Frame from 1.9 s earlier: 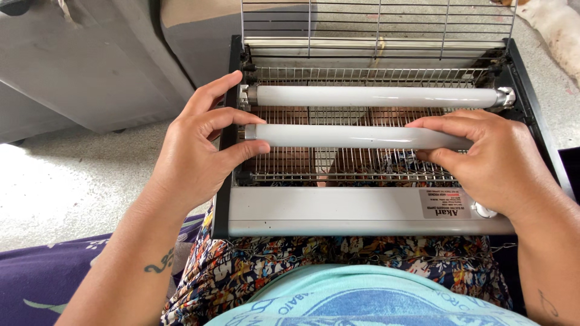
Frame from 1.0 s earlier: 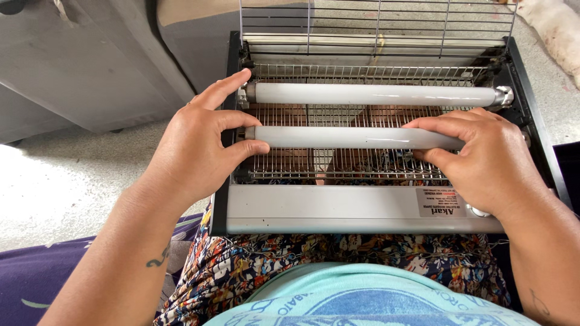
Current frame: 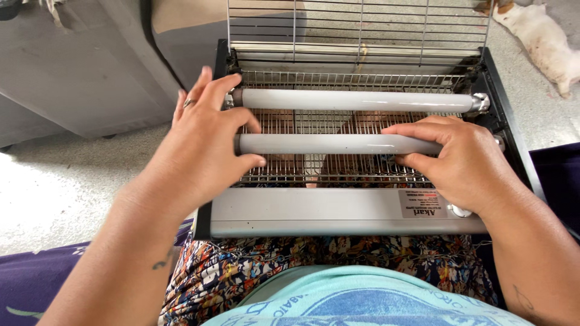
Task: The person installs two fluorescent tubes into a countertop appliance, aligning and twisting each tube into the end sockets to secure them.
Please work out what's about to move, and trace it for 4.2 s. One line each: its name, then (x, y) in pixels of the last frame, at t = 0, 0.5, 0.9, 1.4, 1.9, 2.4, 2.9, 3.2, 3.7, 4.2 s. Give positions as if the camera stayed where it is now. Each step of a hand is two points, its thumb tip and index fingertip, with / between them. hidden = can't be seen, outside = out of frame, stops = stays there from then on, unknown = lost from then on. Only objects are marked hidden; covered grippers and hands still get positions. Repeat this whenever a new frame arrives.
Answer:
left hand: (261, 159)/(253, 133) (299, 161)/(295, 139) (303, 161)/(296, 143) (309, 160)/(293, 144) (302, 159)/(293, 143) (305, 159)/(295, 144) (304, 162)/(297, 139) (309, 161)/(295, 148) (311, 160)/(297, 141) (308, 162)/(296, 146)
right hand: (399, 160)/(388, 131) (398, 160)/(401, 137) (447, 161)/(451, 131) (435, 158)/(437, 138) (345, 154)/(342, 134) (355, 153)/(349, 133) (406, 159)/(406, 136) (405, 157)/(408, 133) (413, 158)/(414, 134) (413, 158)/(409, 128)

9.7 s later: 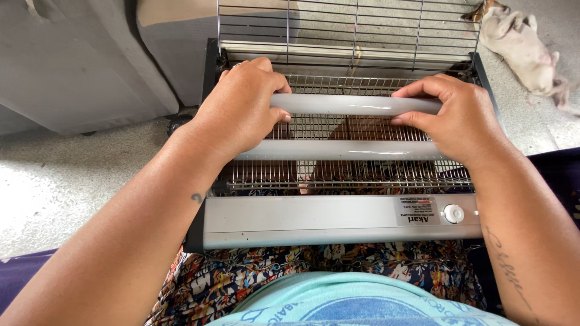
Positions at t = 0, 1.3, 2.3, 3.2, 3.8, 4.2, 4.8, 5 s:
left hand: (290, 119)/(286, 101) (285, 117)/(281, 96) (293, 117)/(284, 98) (316, 168)/(314, 148) (319, 169)/(315, 145) (321, 169)/(312, 146) (319, 169)/(312, 146) (315, 169)/(310, 147)
right hand: (394, 119)/(397, 102) (392, 121)/(396, 102) (369, 168)/(371, 141) (396, 167)/(394, 140) (421, 165)/(422, 142) stops

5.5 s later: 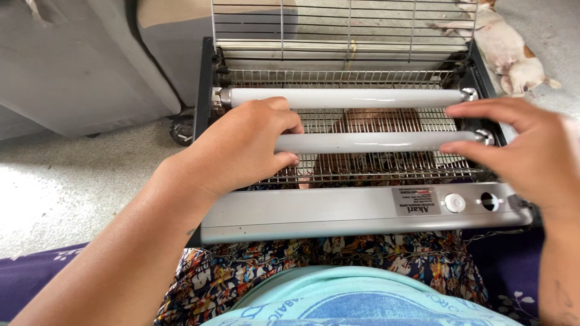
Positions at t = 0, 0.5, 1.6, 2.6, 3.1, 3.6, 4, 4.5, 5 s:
white fluorescent tube: (347, 142) (345, 144) (344, 145) (354, 141) (369, 137) (395, 116) (400, 110) (397, 112) (396, 114)
left hand: (297, 161)/(295, 140) (310, 162)/(296, 142) (308, 164)/(291, 146) (314, 160)/(300, 140) (315, 161)/(305, 143) (289, 107)/(276, 101) (228, 142)/(213, 113) (212, 157)/(221, 136) (215, 155)/(219, 129)
right hand: (445, 150)/(451, 115) (441, 160)/(447, 127) (447, 153)/(446, 129) (398, 156)/(398, 128) (366, 156)/(361, 134) (398, 130)/(391, 108) (401, 122)/(396, 100) stops

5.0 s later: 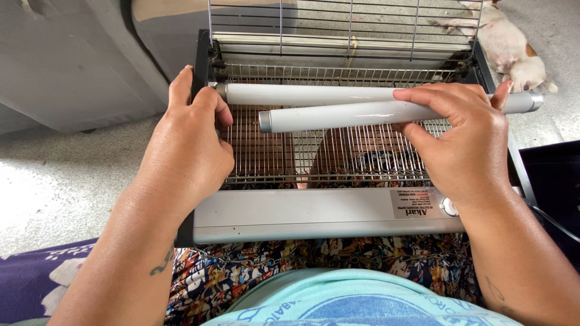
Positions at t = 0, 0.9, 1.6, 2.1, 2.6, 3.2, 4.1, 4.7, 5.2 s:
white fluorescent tube: (401, 111) (401, 114) (400, 113) (400, 113) (394, 114) (408, 82) (417, 93) (410, 93) (402, 98)
left hand: (216, 151)/(220, 124) (209, 157)/(219, 138) (219, 128)/(221, 132) (217, 132)/(219, 119) (329, 133)/(335, 96) (343, 129)/(331, 107) (340, 136)/(331, 112) (334, 130)/(325, 106) (338, 135)/(324, 102)
right hand: (405, 122)/(400, 102) (405, 124)/(399, 104) (402, 123)/(398, 104) (402, 124)/(397, 104) (395, 126)/(394, 103) (442, 90)/(509, 38) (459, 68)/(443, 77) (477, 63)/(454, 74) (478, 64)/(454, 79)

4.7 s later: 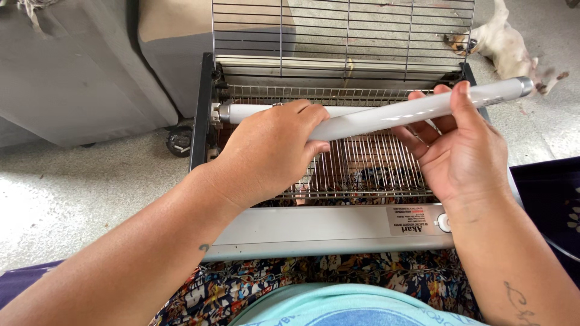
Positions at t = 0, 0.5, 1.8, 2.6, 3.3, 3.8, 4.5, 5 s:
white fluorescent tube: (401, 113) (394, 117) (401, 110) (416, 104) (417, 110) (409, 112) (410, 104) (403, 111)
left hand: (329, 147)/(321, 124) (333, 152)/(320, 121) (329, 143)/(324, 122) (339, 142)/(342, 115) (337, 149)/(334, 130) (335, 157)/(325, 138) (328, 147)/(327, 118) (328, 145)/(325, 134)
right hand: (462, 86)/(442, 95) (463, 87)/(442, 99) (436, 93)/(429, 93) (409, 108)/(408, 93) (395, 117)/(386, 108) (401, 111)/(388, 110) (417, 97)/(407, 98) (440, 88)/(426, 94)

